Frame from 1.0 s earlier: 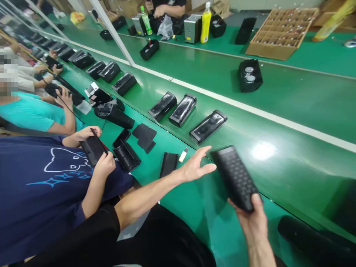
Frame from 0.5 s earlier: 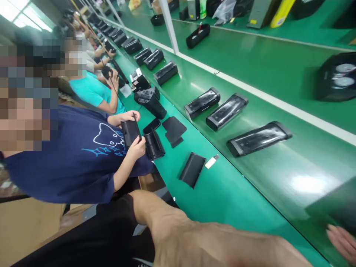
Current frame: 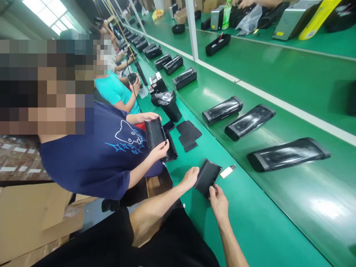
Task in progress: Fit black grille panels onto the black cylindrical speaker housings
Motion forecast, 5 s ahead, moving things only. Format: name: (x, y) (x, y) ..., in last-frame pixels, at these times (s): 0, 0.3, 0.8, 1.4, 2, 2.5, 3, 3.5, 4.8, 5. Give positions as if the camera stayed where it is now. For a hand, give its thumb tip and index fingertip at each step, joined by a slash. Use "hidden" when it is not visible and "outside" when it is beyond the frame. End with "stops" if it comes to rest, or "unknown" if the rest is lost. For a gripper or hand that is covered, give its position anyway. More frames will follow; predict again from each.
curved black grille panel: (207, 178) (220, 195) (258, 243) (247, 259) (259, 263) (263, 265) (265, 266) (264, 264) (262, 261) (265, 258)
left hand: (200, 166)/(202, 172) (209, 175)/(209, 185) (251, 220)/(235, 215) (244, 219)/(241, 218) (237, 231)/(235, 221) (232, 233)/(238, 222) (234, 236)/(242, 225) (234, 235)/(242, 225) (239, 232)/(238, 222) (241, 232)/(243, 222)

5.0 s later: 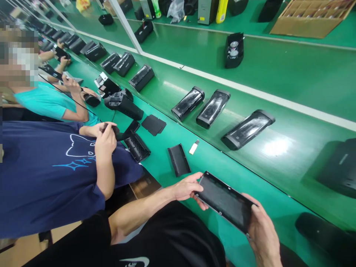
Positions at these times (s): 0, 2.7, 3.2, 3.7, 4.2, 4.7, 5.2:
curved black grille panel: (225, 201) (198, 170) (210, 190) (206, 202) (215, 206) (219, 197) (207, 256)
black speaker housing with white logo: (248, 130) hidden (214, 223) (165, 226) (185, 222) (203, 222) outside
left hand: (205, 191)/(208, 183) (186, 151)/(215, 162) (209, 183)/(228, 190) (207, 187)/(229, 185) (215, 186)/(234, 178) (221, 185)/(221, 171) (196, 231)/(207, 194)

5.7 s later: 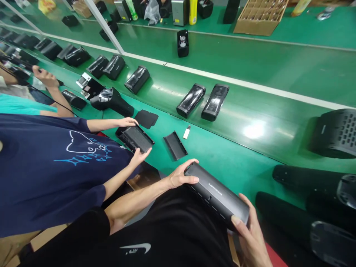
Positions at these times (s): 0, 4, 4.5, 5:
black speaker housing with white logo: (217, 196) hidden (275, 110) (275, 110)
curved black grille panel: (175, 146) (178, 147) (192, 153) (214, 175)
left hand: (197, 181)/(198, 163) (170, 135)/(169, 135) (183, 135)/(182, 136) (194, 156)/(196, 152)
right hand: (237, 214)/(243, 195) (217, 147)/(222, 147) (204, 149)/(208, 152) (232, 171)/(232, 169)

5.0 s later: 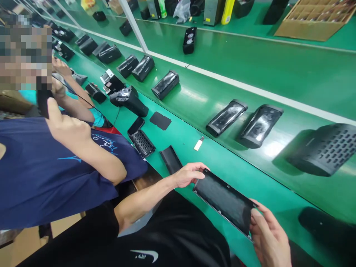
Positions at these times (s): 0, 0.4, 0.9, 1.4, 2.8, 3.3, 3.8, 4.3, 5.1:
curved black grille panel: (225, 201) (227, 205) (230, 205) (230, 205) (231, 202) (229, 190) (227, 181) (227, 179) (230, 180)
left hand: (207, 178)/(208, 173) (207, 185)/(210, 175) (211, 189)/(213, 176) (210, 190)/(213, 177) (166, 129)/(170, 143) unknown
right hand: (251, 207)/(250, 200) (252, 208)/(253, 208) (253, 209)/(254, 208) (253, 207)/(255, 208) (251, 185)/(244, 187) (250, 180)/(251, 178) (240, 182)/(251, 176) (229, 185)/(238, 179) (235, 181)/(238, 180)

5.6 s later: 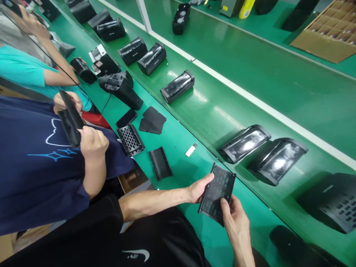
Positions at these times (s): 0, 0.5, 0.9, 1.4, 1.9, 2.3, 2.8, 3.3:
curved black grille panel: (217, 194) (217, 189) (218, 191) (220, 193) (221, 193) (213, 172) (199, 165) (203, 177)
black cylindrical speaker housing: (245, 144) (245, 144) (245, 144) (245, 144) (245, 144) (245, 144) (260, 159) (288, 266)
left hand: (211, 174)/(223, 194) (204, 165)/(216, 178) (203, 172)/(206, 168) (205, 174)/(207, 171) (208, 168)/(208, 169) (195, 153)/(219, 165) (184, 148)/(205, 158) (192, 155)/(210, 168)
right hand: (222, 197)/(225, 193) (224, 209)/(225, 208) (231, 206)/(231, 205) (231, 207)/(233, 204) (234, 206)/(234, 204) (232, 193)/(234, 183) (247, 163)/(271, 165) (278, 261)/(290, 252)

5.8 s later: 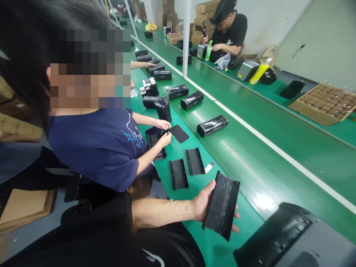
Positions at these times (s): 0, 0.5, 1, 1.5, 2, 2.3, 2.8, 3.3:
curved black grille panel: (222, 205) (226, 215) (225, 226) (224, 225) (222, 216) (213, 241) (212, 243) (223, 241)
black cylindrical speaker housing: hidden hidden (241, 219) (238, 219) (236, 218) (231, 241) (231, 241) (249, 247)
left hand: (210, 179)/(237, 208) (228, 194)/(255, 218) (232, 196)/(252, 211) (230, 194)/(245, 202) unknown

